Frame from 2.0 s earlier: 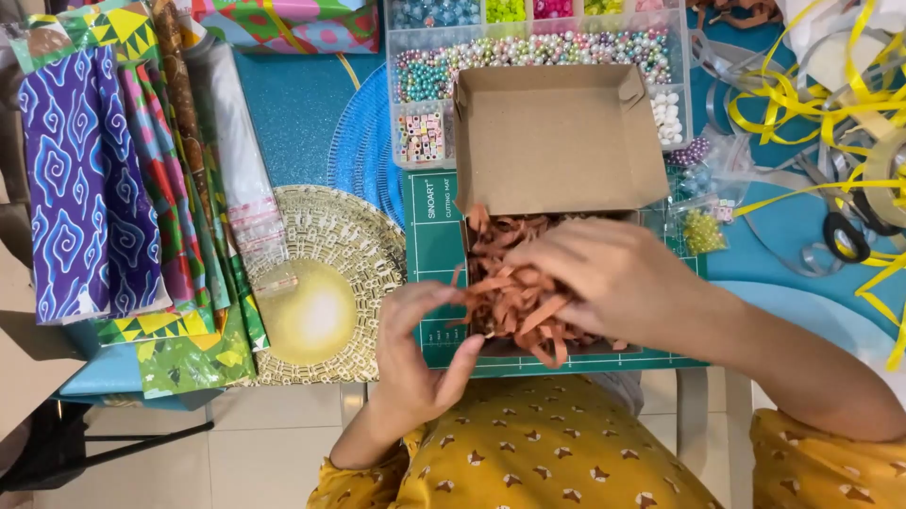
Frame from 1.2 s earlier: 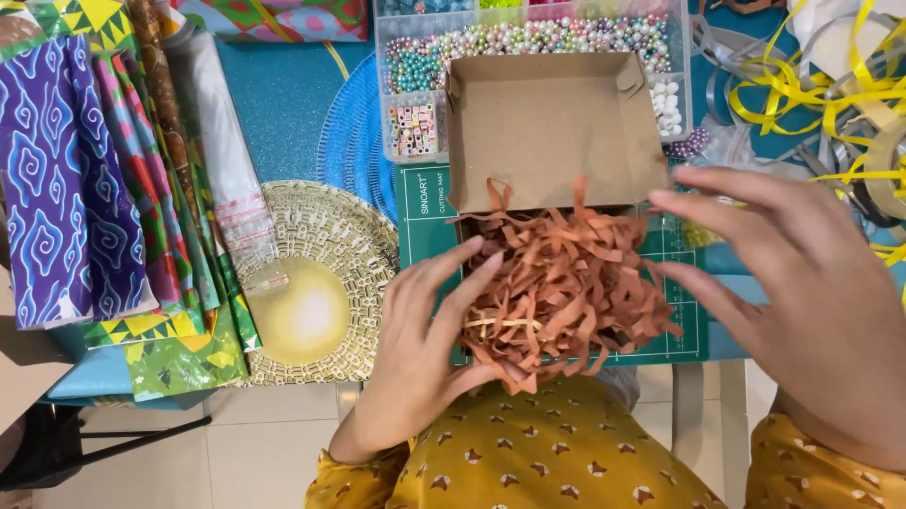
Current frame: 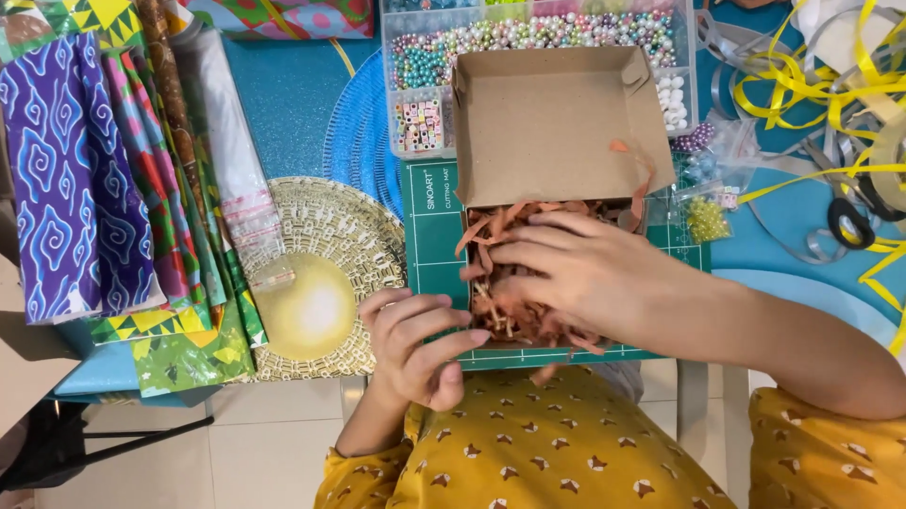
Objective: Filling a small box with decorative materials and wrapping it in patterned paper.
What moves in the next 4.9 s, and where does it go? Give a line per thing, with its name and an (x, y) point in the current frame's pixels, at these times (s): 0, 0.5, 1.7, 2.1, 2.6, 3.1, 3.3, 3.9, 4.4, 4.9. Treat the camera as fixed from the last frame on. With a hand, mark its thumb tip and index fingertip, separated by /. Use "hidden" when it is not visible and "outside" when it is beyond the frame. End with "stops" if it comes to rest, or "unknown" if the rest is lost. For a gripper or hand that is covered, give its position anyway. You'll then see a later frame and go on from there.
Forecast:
rust-brown shredded paper filler: (535, 277) (546, 276) (551, 284) (533, 285) (535, 274) (563, 273) (563, 273) (545, 270) (555, 265) (554, 268)
left hand: (454, 366)/(480, 333) (560, 420)/(494, 327) (440, 338)/(466, 250) (401, 379)/(444, 293) (410, 384)/(452, 304) (461, 413)/(497, 327) (499, 395)/(521, 325) (537, 411)/(529, 346) (535, 406)/(526, 327) (574, 416)/(520, 325)
right hand: (548, 305)/(499, 292) (593, 339)/(603, 313) (596, 249)/(542, 223) (526, 298)/(508, 257) (529, 319)/(512, 313) (677, 376)/(683, 301) (650, 355)/(655, 321) (597, 318)/(582, 311) (624, 337)/(562, 330) (600, 252)/(599, 247)

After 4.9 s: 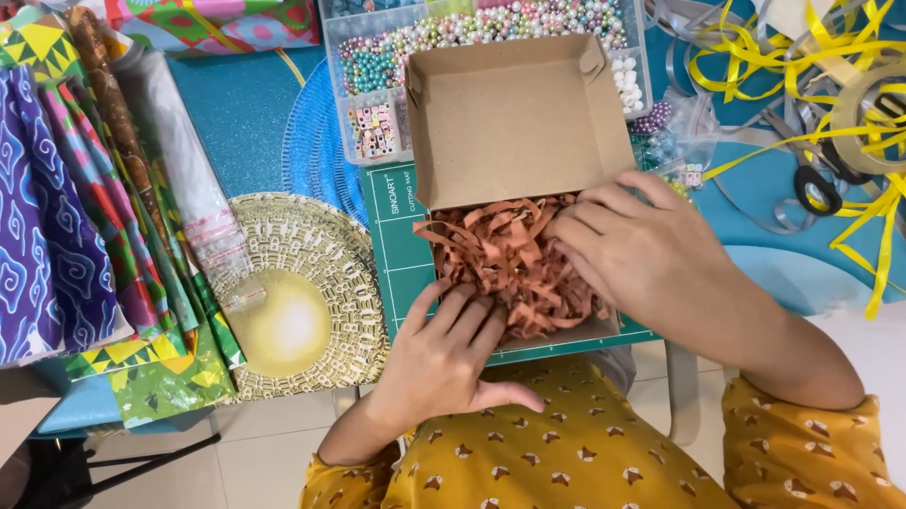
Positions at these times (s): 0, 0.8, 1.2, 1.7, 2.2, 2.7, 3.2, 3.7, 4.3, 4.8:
small bag of yellow beads: (677, 189) (677, 189) (677, 189) (667, 198) (661, 203) (644, 218) (665, 229) (551, 233) (562, 228) (562, 228)
left hand: (547, 412)/(490, 325) (453, 383)/(449, 287) (509, 376)/(494, 330) (507, 375)/(502, 340) (501, 366)/(499, 334) (491, 358)/(492, 333) (486, 360)/(491, 336) (481, 354)/(486, 332) stops
right hand: (562, 244)/(561, 239) (494, 293)/(454, 261) (681, 190)/(708, 157) (651, 199)/(691, 180) (671, 202)/(678, 192) (675, 201)/(669, 210) (701, 209)/(716, 204) (558, 219)/(550, 194) (618, 190)/(633, 166) (671, 127)/(706, 82)

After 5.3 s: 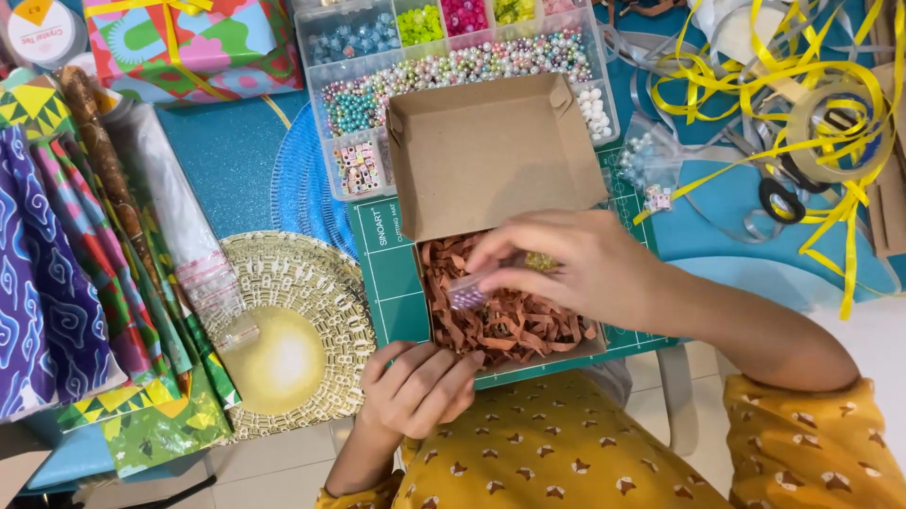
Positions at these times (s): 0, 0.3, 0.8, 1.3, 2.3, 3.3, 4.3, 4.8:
small bag of purple beads: (467, 294) (452, 276) stops
small bag of letter beads: (657, 197) (657, 197) (657, 197) (615, 252) (482, 335) stops
small bag of blue beads: (641, 165) (641, 165) (641, 165) (641, 165) (648, 162) (583, 307) (553, 331) (553, 331)
left hand: (469, 375)/(473, 358) (462, 375)/(471, 353) (470, 383)/(474, 362) (447, 391)/(447, 381) (445, 385)/(448, 363) (436, 374)/(443, 351) stops
right hand: (487, 293)/(472, 268) (446, 253)/(453, 249) (667, 156)/(664, 143) (638, 258)/(643, 243) (649, 176)/(669, 113) (617, 324)/(608, 312) (629, 179)/(639, 118) (631, 184)/(650, 138)

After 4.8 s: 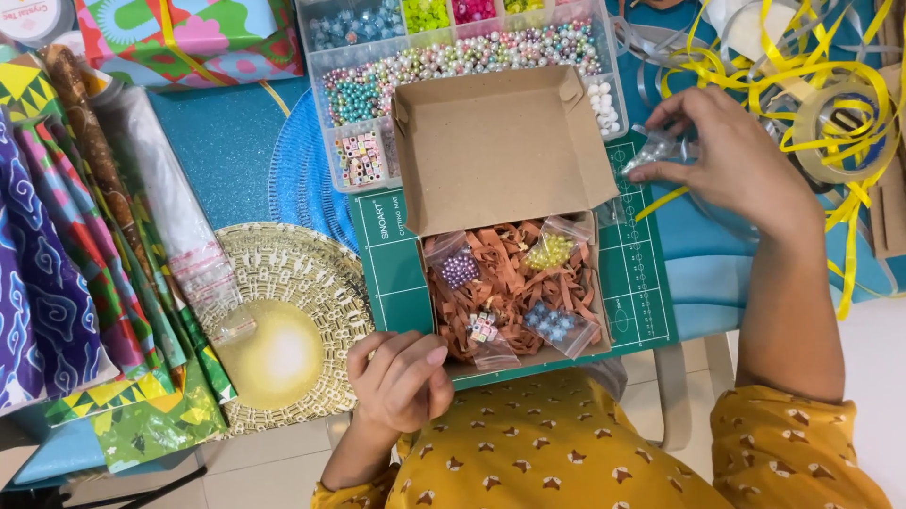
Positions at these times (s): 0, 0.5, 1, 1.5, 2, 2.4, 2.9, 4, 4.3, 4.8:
brown cardboard box: (507, 218) (507, 218) (507, 218) (507, 218) (507, 218) (507, 218) (507, 218) (546, 294) (530, 307) (537, 297)
small bag of white pearl beads: (651, 153) (624, 214) (495, 285) (489, 265) (491, 262) (491, 262) (491, 262) hidden hidden hidden
small clear plastic pouch: (612, 211) hidden hidden hidden (609, 217) (631, 207) (500, 317) hidden hidden hidden
left hand: (437, 368)/(445, 347) (496, 391)/(492, 359) (497, 393)/(485, 355) (490, 396)/(484, 358) (468, 405)/(474, 369) (463, 392)/(469, 362) (404, 330)/(356, 263) (409, 307)/(429, 254) (424, 353)/(404, 317) (457, 390)/(433, 372)
right hand: (633, 179)/(653, 133) (654, 224)/(663, 198) (486, 268)/(489, 254) (489, 253)/(509, 223) (604, 236)/(613, 186) (659, 217)/(659, 224) (581, 279)/(578, 258) (592, 273)/(603, 230) (596, 319)/(633, 256) (605, 349)/(662, 329)

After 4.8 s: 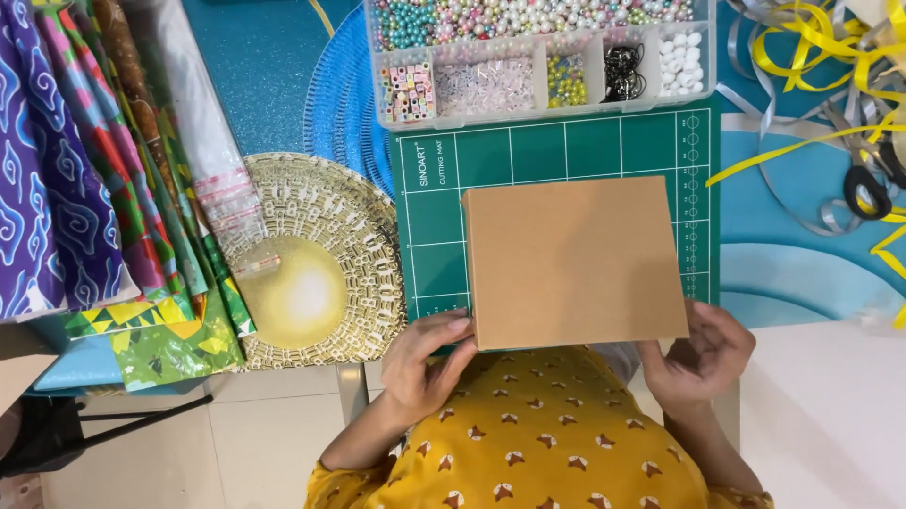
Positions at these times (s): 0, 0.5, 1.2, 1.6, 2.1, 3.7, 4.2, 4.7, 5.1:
brown cardboard box: (572, 262) (559, 252) (558, 252) (565, 253) (558, 254) hidden (776, 166) stops
stack of colorful wrapping papers with purple top sheet: (71, 163) (71, 163) (71, 163) (71, 163) (71, 163) (71, 163) (71, 163) (71, 163) (70, 141)
left hand: (478, 347)/(457, 325) (473, 323)/(481, 316) (478, 338)/(453, 332) (480, 342)/(470, 321) (470, 330)/(476, 312) (494, 295)/(479, 257) (120, 283)/(64, 274) (14, 269)/outside (168, 236)/(40, 188)
right hand: (635, 324)/(704, 309) (631, 307)/(660, 299) (622, 302)/(643, 291) (613, 309)/(633, 301) (611, 300)/(628, 308) unknown

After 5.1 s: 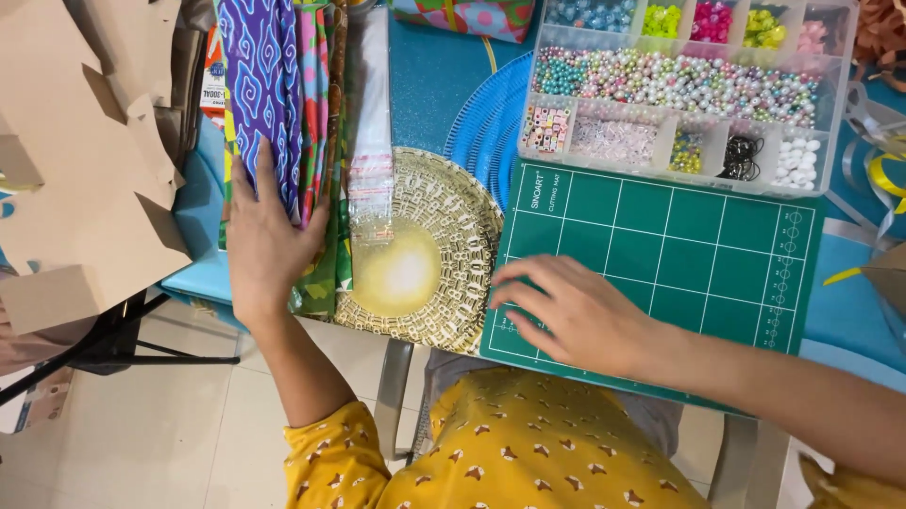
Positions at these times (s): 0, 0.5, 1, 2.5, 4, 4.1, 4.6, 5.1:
brown and orange batik wrapping paper: (337, 99) (325, 124) (318, 104) (634, 208) (627, 216) (629, 217) (654, 225) (733, 250)
stack of colorful wrapping papers with purple top sheet: (272, 113) (263, 101) (223, 85) (290, 122) stops
left hand: (326, 202)/(260, 141) (284, 206)/(258, 142) (257, 210)/(224, 153) (574, 310)/(555, 238) (515, 312)/(506, 282) (517, 312)/(507, 296) (561, 335)/(531, 327) (516, 287)/(508, 265)
right hand: (512, 314)/(499, 304) (327, 212)/(317, 202) (320, 205)/(327, 188) (534, 377)/(597, 289) (754, 334)/(794, 310) (742, 333)/(778, 311) (544, 348)/(579, 295) (858, 375)/(873, 354)

